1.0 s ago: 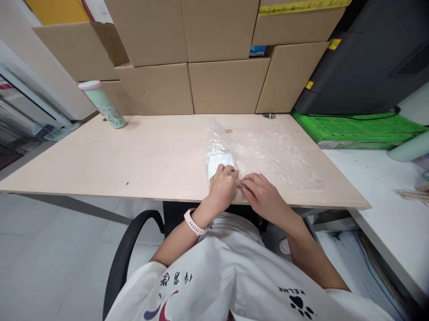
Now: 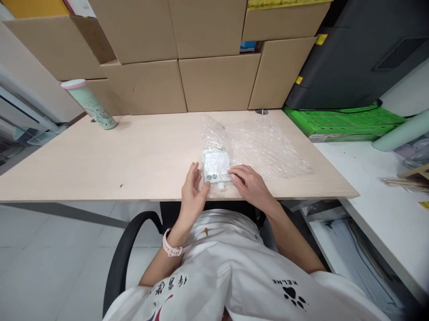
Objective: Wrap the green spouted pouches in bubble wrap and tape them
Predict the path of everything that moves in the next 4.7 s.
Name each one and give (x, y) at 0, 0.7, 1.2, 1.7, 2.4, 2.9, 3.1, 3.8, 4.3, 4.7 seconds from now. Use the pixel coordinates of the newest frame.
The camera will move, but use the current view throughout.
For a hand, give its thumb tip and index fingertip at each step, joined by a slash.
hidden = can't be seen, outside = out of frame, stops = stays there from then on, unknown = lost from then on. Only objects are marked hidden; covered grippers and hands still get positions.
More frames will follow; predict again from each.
green and white spouted pouch: (217, 167) (232, 165) (238, 165) (240, 166) (223, 168) (245, 166) (245, 164) (242, 161) (235, 174) (241, 184)
clear bubble wrap sheet: (249, 149) (253, 156) (256, 156) (255, 154) (235, 160) (237, 154) (237, 152) (238, 148) (229, 145) (235, 153)
left hand: (206, 182)/(201, 162) (238, 193)/(242, 171) (248, 192)/(246, 172) (247, 192)/(251, 179) (232, 198)/(212, 168) (258, 189)/(262, 178) (257, 185)/(262, 177) (257, 187)/(262, 176) (236, 174)/(239, 166) (216, 180)/(213, 151)
right hand: (233, 176)/(225, 176) (234, 192)/(231, 199) (245, 189)/(247, 186) (266, 187)/(258, 175) (237, 193)/(224, 184) (255, 190)/(252, 194) (257, 190)/(258, 192) (260, 174)/(255, 173) (248, 190)/(254, 171) (244, 193)/(236, 187)

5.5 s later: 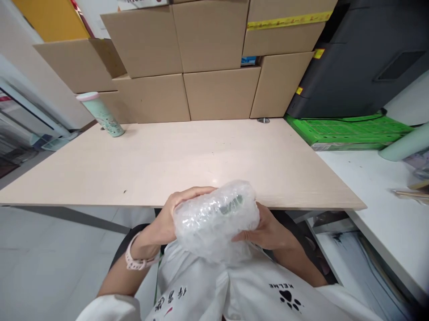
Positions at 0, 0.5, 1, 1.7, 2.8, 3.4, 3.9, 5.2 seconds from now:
green and white spouted pouch: (223, 217) (224, 179) (215, 168) (213, 169) (219, 175) (207, 178) (195, 179) (195, 179)
clear bubble wrap sheet: (217, 220) (223, 185) (214, 174) (212, 174) (239, 161) (235, 165) (230, 170) (255, 169)
left hand: (208, 226)/(216, 197) (222, 203)/(218, 182) (211, 180)/(202, 161) (220, 186)/(221, 164) (228, 202)/(227, 214) (212, 187)/(189, 167) (162, 195)/(134, 187) (208, 195)/(207, 182)
right hand: (231, 236)/(231, 231) (223, 191)/(228, 180) (223, 176)/(235, 147) (221, 182)/(213, 166) (225, 175)/(215, 163) (221, 177)/(216, 152) (225, 193)/(219, 181) (278, 172)/(276, 175)

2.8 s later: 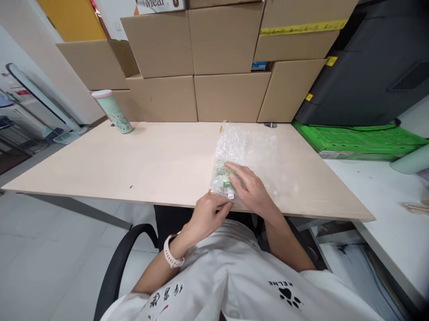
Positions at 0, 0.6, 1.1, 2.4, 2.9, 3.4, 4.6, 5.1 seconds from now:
green and white spouted pouch: (225, 176) (213, 178) (200, 178) (200, 178) (225, 167) (207, 175) (209, 178) (235, 177)
clear bubble wrap sheet: (248, 162) (244, 166) (238, 171) (262, 172) (260, 171) (260, 171) (264, 171) (278, 168)
left hand: (232, 203)/(231, 215) (217, 187)/(196, 166) (168, 192)/(142, 182) (212, 195)/(211, 183) (213, 199)/(213, 184) (192, 209)/(190, 195) (192, 193)/(184, 170) (244, 196)/(257, 190)
right hand: (231, 176)/(221, 163) (227, 178)/(223, 153) (229, 194)/(224, 182) (284, 176)/(282, 179) (228, 174)/(223, 160) (220, 179)/(209, 176) (212, 200)/(206, 184) (251, 203)/(248, 212)

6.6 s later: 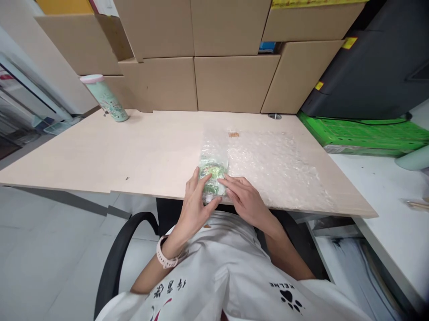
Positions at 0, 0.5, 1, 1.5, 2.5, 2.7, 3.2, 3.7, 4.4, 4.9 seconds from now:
green and white spouted pouch: (213, 177) (215, 179) (214, 175) (214, 173) (211, 172) (211, 172) (211, 173) (211, 174) (247, 170) (251, 168)
clear bubble wrap sheet: (261, 169) (261, 168) (262, 168) (262, 168) (262, 168) (262, 168) (261, 169) (260, 169) (278, 169) (279, 167)
left hand: (218, 195)/(209, 173) (222, 194)/(215, 171) (227, 190)/(225, 170) (223, 187)/(215, 161) (218, 190)/(220, 179) (213, 189)/(220, 182) (202, 191)/(197, 173) (191, 184)/(188, 172) (250, 195)/(264, 184) (268, 193)/(275, 191)
right hand: (232, 185)/(219, 179) (235, 178)/(227, 163) (231, 177)/(223, 167) (231, 179)/(222, 178) (225, 180)/(220, 179) (224, 181)/(219, 181) (221, 185)/(223, 185) (225, 185)/(222, 183) (244, 199)/(237, 200) (262, 214)/(253, 217)

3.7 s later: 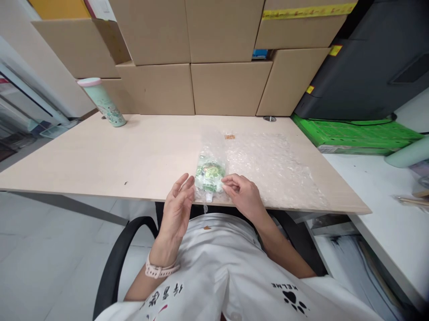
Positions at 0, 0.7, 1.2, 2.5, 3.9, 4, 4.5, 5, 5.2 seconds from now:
green and white spouted pouch: (210, 176) (245, 171) (249, 169) (255, 168) (254, 173) (254, 173) (255, 170) (261, 177) (256, 205)
clear bubble wrap sheet: (258, 169) (275, 169) (277, 167) (260, 162) (256, 161) (256, 161) (257, 159) (263, 162) (248, 178)
left hand: (190, 186)/(188, 174) (249, 195)/(262, 184) (267, 193)/(273, 191) (252, 199)/(272, 179) (272, 200)/(269, 191) (270, 197)/(270, 191) (260, 194)/(266, 194) (247, 203)/(270, 194) (202, 178)/(239, 173)
right hand: (224, 186)/(222, 184) (243, 200)/(236, 201) (262, 214)/(253, 217) (260, 204)/(258, 212) (274, 193)/(265, 181) (283, 188)/(275, 180) (267, 182)/(266, 180) (265, 178)/(258, 169) (266, 200)/(252, 184)

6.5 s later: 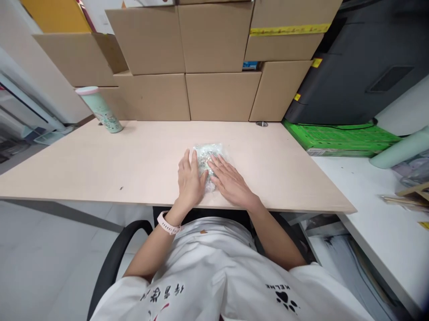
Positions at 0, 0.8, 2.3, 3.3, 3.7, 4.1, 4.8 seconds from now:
green and white spouted pouch: (209, 163) (209, 166) (201, 173) (206, 171) (206, 171) (206, 171) (216, 162)
clear bubble wrap sheet: (210, 165) (210, 167) (210, 160) (243, 164) (249, 165) (247, 166) (251, 165)
left hand: (204, 169)/(201, 149) (208, 186)/(203, 162) (241, 197)/(240, 185) (181, 182)/(181, 172) (203, 176)/(207, 176) (202, 188)/(206, 178) (214, 169)/(205, 154)
right hand: (212, 177)/(204, 162) (228, 168)/(225, 159) (232, 167)/(238, 160) (284, 164)/(282, 164) (293, 169)/(292, 163) (258, 170)/(252, 159) (227, 178)/(219, 168)

